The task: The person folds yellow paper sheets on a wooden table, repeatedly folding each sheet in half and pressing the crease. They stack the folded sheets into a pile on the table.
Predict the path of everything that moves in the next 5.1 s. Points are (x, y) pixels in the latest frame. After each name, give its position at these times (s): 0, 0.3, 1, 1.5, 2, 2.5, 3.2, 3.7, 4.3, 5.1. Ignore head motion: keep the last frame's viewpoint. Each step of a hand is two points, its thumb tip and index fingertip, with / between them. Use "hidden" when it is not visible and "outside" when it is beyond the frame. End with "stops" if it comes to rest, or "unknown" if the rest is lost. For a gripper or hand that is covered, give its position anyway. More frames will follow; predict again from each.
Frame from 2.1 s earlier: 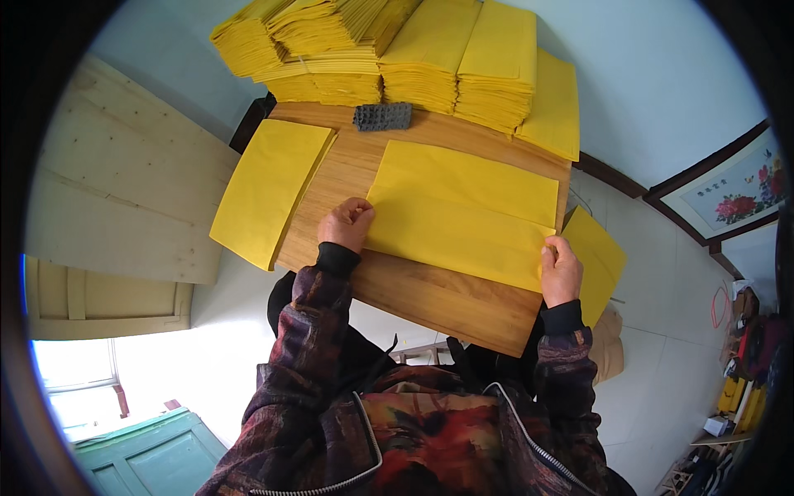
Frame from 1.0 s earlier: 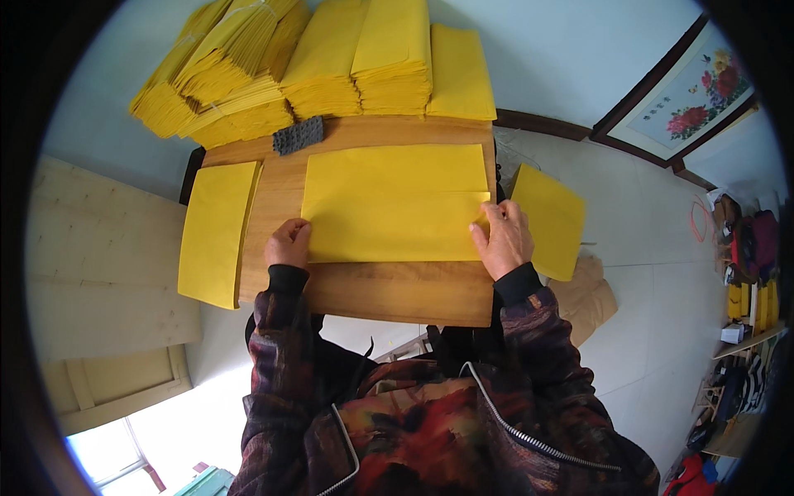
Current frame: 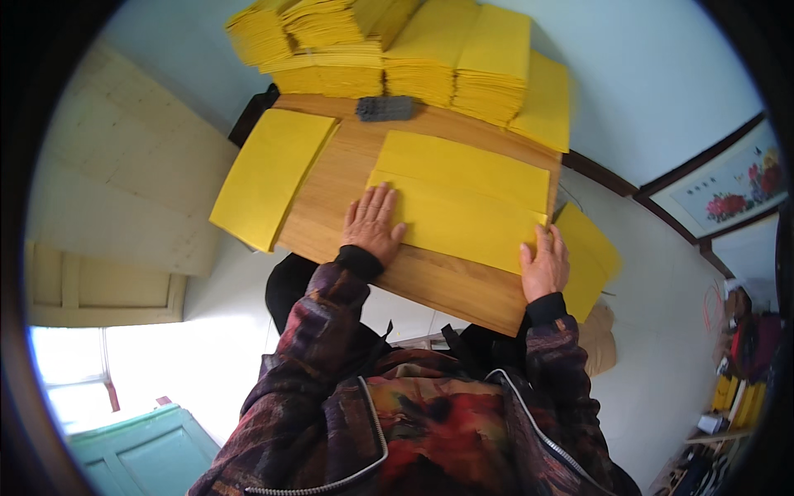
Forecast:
left hand: (401, 226)/(390, 190) (398, 229)/(388, 193) (386, 228)/(380, 191) (374, 228)/(372, 192) unknown
right hand: (524, 248)/(541, 227) (453, 245)/(470, 214) (498, 257)/(539, 225) (491, 256)/(538, 227) (493, 260)/(540, 229) (496, 256)/(538, 229) (506, 249)/(544, 221) (504, 250)/(543, 222) (410, 237)/(421, 204) (497, 246)/(523, 214)

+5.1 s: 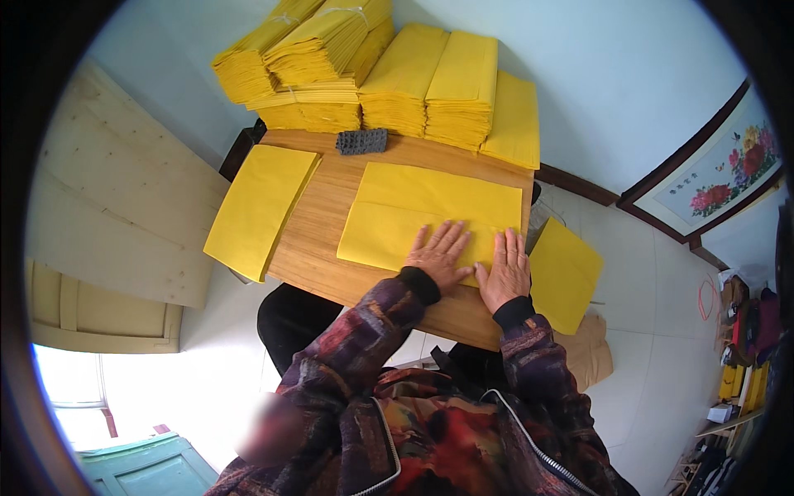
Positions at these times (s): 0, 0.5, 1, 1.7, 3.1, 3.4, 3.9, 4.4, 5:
yellow paper sheet: (433, 221) (435, 213) (436, 241) (412, 257) (431, 273) (431, 273) (423, 274) (423, 275) (429, 278)
left hand: (467, 268)/(463, 232) (357, 238)/(356, 206) (366, 284)/(352, 249) (354, 280)/(344, 259) (395, 333)/(394, 297) (413, 278)/(414, 242) unknown
right hand: (477, 266)/(500, 233) (470, 260)/(495, 233) (443, 311)/(450, 289) (461, 262)/(469, 241) (545, 278)/(546, 266) (522, 255)/(529, 236) (489, 265)/(502, 235) (479, 270)/(494, 237) (488, 341)/(497, 300)

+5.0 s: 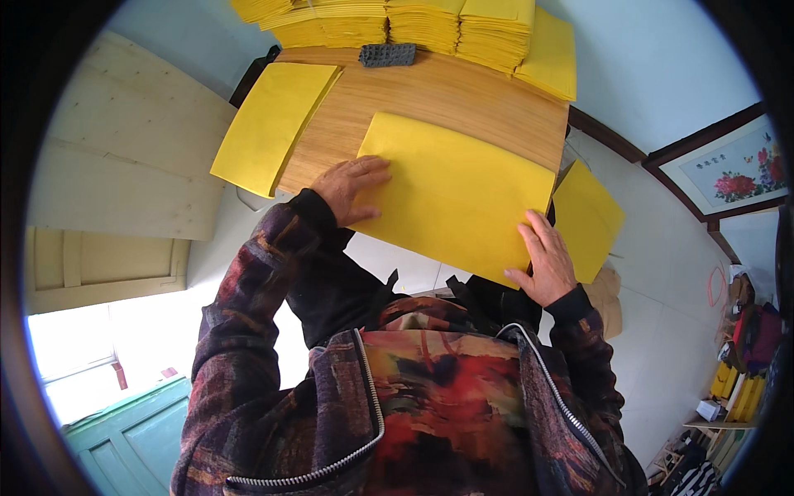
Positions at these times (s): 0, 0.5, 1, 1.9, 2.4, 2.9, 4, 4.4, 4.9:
left hand: (367, 211)/(385, 176) (356, 210)/(382, 187) (355, 204)/(364, 196) (346, 223)/(369, 190) (345, 217)/(363, 196) (350, 223)/(358, 206) (358, 174)/(354, 163) (353, 176)/(350, 166) (364, 178)/(344, 166)
right hand: (511, 271)/(525, 227) (518, 276)/(522, 233) (523, 266)/(527, 233) (524, 286)/(523, 240) (523, 272)/(521, 241) (521, 278)/(521, 254) (525, 236)/(539, 223) (527, 233)/(542, 218) (531, 231)/(540, 223)

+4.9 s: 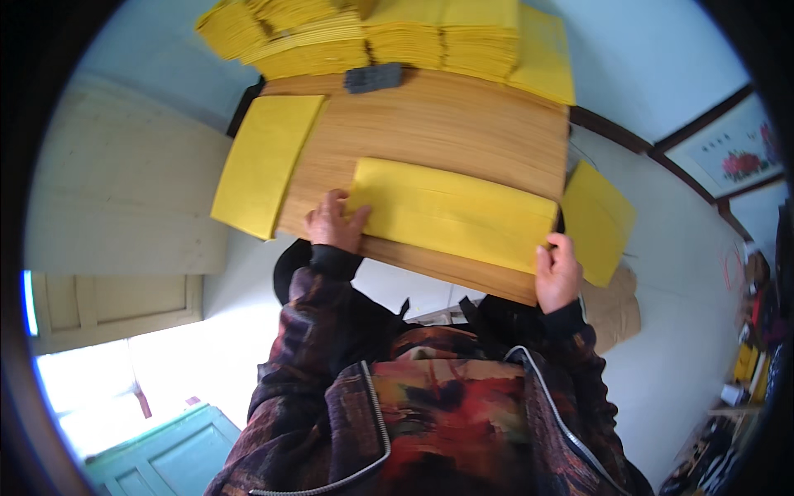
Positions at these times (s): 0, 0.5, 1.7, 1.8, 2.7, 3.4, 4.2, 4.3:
right hand: (540, 250)/(549, 240) (544, 250)/(548, 244) (540, 245)/(544, 248) (538, 247)/(544, 248) (454, 270)/(473, 212) (490, 269)/(513, 216) (416, 239)/(430, 197) (401, 232)/(414, 190)

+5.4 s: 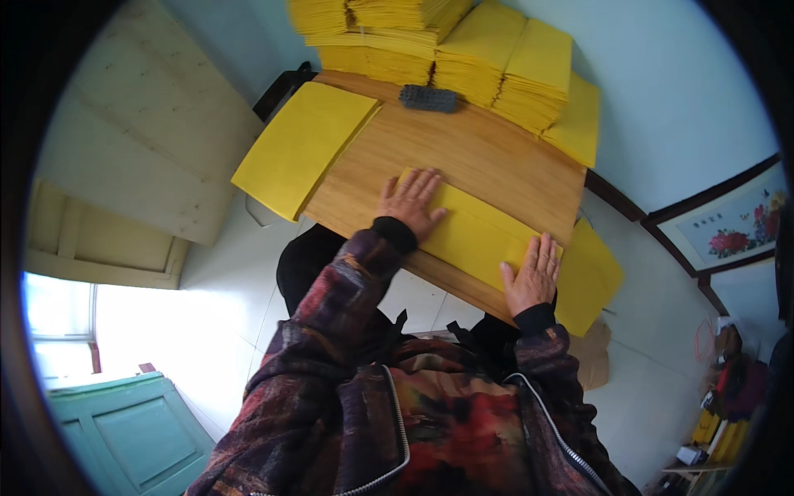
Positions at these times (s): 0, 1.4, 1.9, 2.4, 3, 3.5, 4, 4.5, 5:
yellow paper sheet: (476, 236) (476, 236) (480, 236) (472, 234) (475, 234) (472, 233) (483, 244) (494, 257) (587, 182)
left hand: (444, 213)/(438, 177) (422, 214)/(411, 179) (425, 216)/(411, 182) (341, 217)/(340, 198) (432, 250)/(437, 215) (444, 232)/(445, 195) (440, 245)/(438, 214) (467, 253)/(456, 243) (496, 210)/(496, 192)
right hand: (504, 267)/(537, 238) (441, 249)/(467, 213) (546, 263)/(569, 246) (557, 259)/(570, 240) (483, 250)/(493, 223) (521, 253)/(551, 228) (541, 310)/(543, 302) (535, 249)/(542, 246) (632, 199)/(631, 193)

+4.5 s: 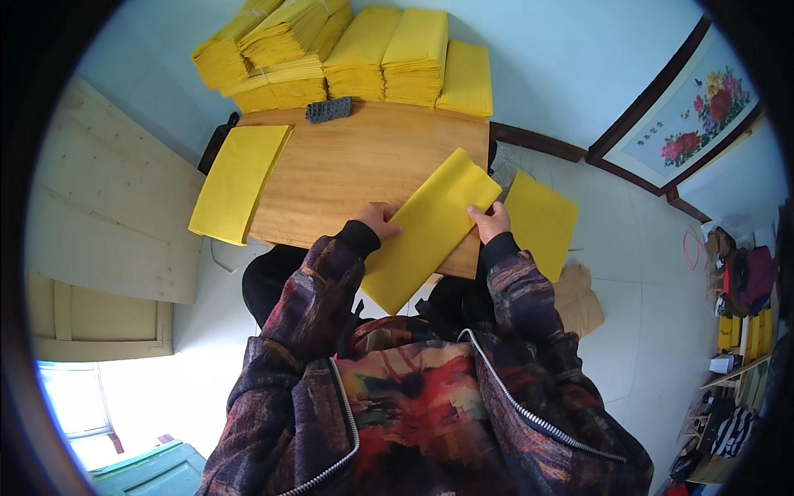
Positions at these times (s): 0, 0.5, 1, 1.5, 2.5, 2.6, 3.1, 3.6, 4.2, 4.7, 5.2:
yellow paper sheet: (428, 227) (451, 116) (417, 141) (416, 150) (407, 216) stops
left hand: (399, 230)/(389, 225) (388, 174)/(385, 160) (395, 174)/(395, 160) (395, 185)/(403, 166) (383, 209)/(381, 203) (371, 189)/(369, 181) (355, 265)/(355, 242) (374, 277)/(354, 243) (398, 261)/(404, 230) (400, 261)/(407, 228) (352, 225)/(349, 205)
right hand: (467, 208)/(475, 204) (501, 112)/(503, 110) (438, 152)/(442, 135) (435, 168)/(437, 144) (454, 201)/(447, 202) (460, 211)/(462, 204) (426, 218)/(418, 191) (428, 205)/(424, 178) (415, 213)/(419, 181) (445, 170)/(457, 145) (479, 240)/(484, 235)

